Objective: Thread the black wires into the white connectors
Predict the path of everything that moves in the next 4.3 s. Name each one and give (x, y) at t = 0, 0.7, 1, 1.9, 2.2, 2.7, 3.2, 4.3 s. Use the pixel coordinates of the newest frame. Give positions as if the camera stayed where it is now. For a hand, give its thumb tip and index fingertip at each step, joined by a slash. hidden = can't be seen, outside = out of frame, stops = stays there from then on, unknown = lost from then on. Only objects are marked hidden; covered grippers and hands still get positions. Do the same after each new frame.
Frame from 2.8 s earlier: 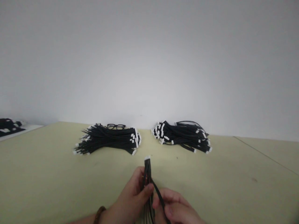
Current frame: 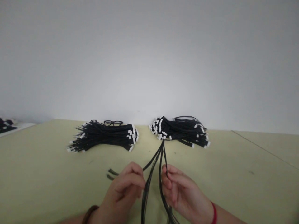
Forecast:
black wire harness with white connectors: (161, 157) (159, 165) (160, 169) (152, 180) (154, 177) (153, 173) (158, 178) (153, 171)
left hand: (143, 182)/(145, 198) (141, 180)/(142, 189) (153, 207)/(158, 203) (158, 192)/(156, 197) (156, 193)/(157, 193) (148, 187)/(156, 193) (150, 191)/(161, 195) (161, 214)/(155, 187)
right hand: (166, 174)/(163, 173) (171, 173)/(175, 185) (166, 180)/(157, 178) (148, 200)/(146, 218) (148, 192)/(153, 205) (160, 188)/(152, 192) (152, 209)/(148, 194) (152, 202)/(156, 191)

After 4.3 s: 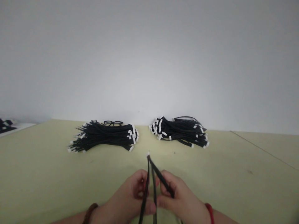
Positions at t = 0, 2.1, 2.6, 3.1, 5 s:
black wire harness with white connectors: (153, 171) (124, 174) (130, 163) (127, 173) (153, 181)
left hand: (161, 213)/(155, 187) (123, 150)/(120, 154) (126, 150)/(127, 156) (132, 164)/(137, 154) unknown

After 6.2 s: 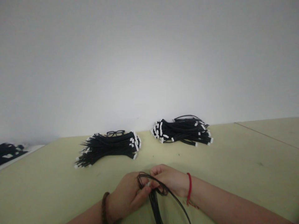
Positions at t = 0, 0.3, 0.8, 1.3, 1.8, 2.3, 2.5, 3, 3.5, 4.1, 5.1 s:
black wire harness with white connectors: (153, 196) (154, 194) (151, 192) (150, 195) (149, 196) (153, 195) (152, 195) (149, 181) (148, 176) (151, 182) (148, 181)
left hand: (154, 185)/(156, 194) (152, 176)/(150, 192) (148, 172)/(154, 171) (150, 175)/(155, 169) (152, 181)/(151, 164) (153, 178)/(150, 177) (154, 180)/(152, 177) (148, 170)/(153, 165) (145, 167)/(149, 161) (148, 175)/(153, 169) (147, 171)/(152, 168)
right hand: (144, 179)/(146, 184) (145, 177)/(145, 181) (145, 178)/(149, 185) (147, 176)/(149, 178) (145, 190)/(154, 181) (146, 178)/(151, 180) (145, 178)/(149, 181) (163, 190)/(153, 168) (165, 186)/(163, 191) (158, 188)/(157, 199) (156, 186)/(144, 194)

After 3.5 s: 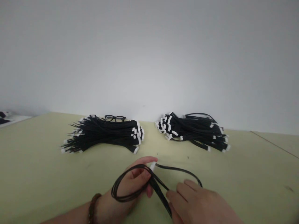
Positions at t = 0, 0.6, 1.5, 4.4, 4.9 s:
black wire harness with white connectors: (154, 183) (159, 195) (158, 197) (161, 197) (160, 199)
left hand: (153, 173)/(156, 162) (158, 186)/(163, 176) (159, 184)/(166, 178) (160, 187)/(165, 178) (163, 185)/(166, 181)
right hand: (175, 199)/(172, 207) (168, 205)/(165, 219) (166, 203)/(152, 216) (184, 186)/(187, 200) unknown

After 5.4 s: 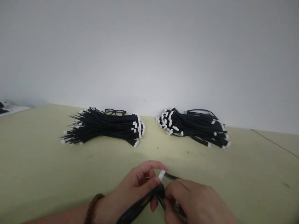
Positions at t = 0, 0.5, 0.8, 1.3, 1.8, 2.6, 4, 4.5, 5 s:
black wire harness with white connectors: (160, 191) (161, 192) (159, 186) (158, 185) (158, 186) (160, 190) (155, 178) (156, 184) (158, 188)
left hand: (162, 178)/(167, 171) (161, 182)/(166, 172) (160, 174)/(163, 167) (160, 175)/(162, 164) (162, 175)/(162, 168) (160, 180)/(165, 171) (158, 168)/(159, 159) (159, 171)/(162, 164) (158, 174)/(164, 168)

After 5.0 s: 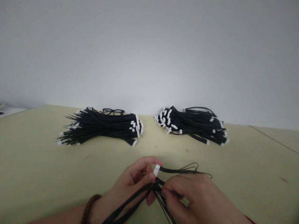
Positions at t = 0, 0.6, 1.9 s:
black wire harness with white connectors: (156, 187) (157, 190) (155, 181)
left hand: (156, 173)/(162, 167) (159, 174)/(162, 170) (155, 171)/(159, 162)
right hand: (170, 193)/(163, 208) (172, 193)/(172, 209) (182, 213)/(169, 213)

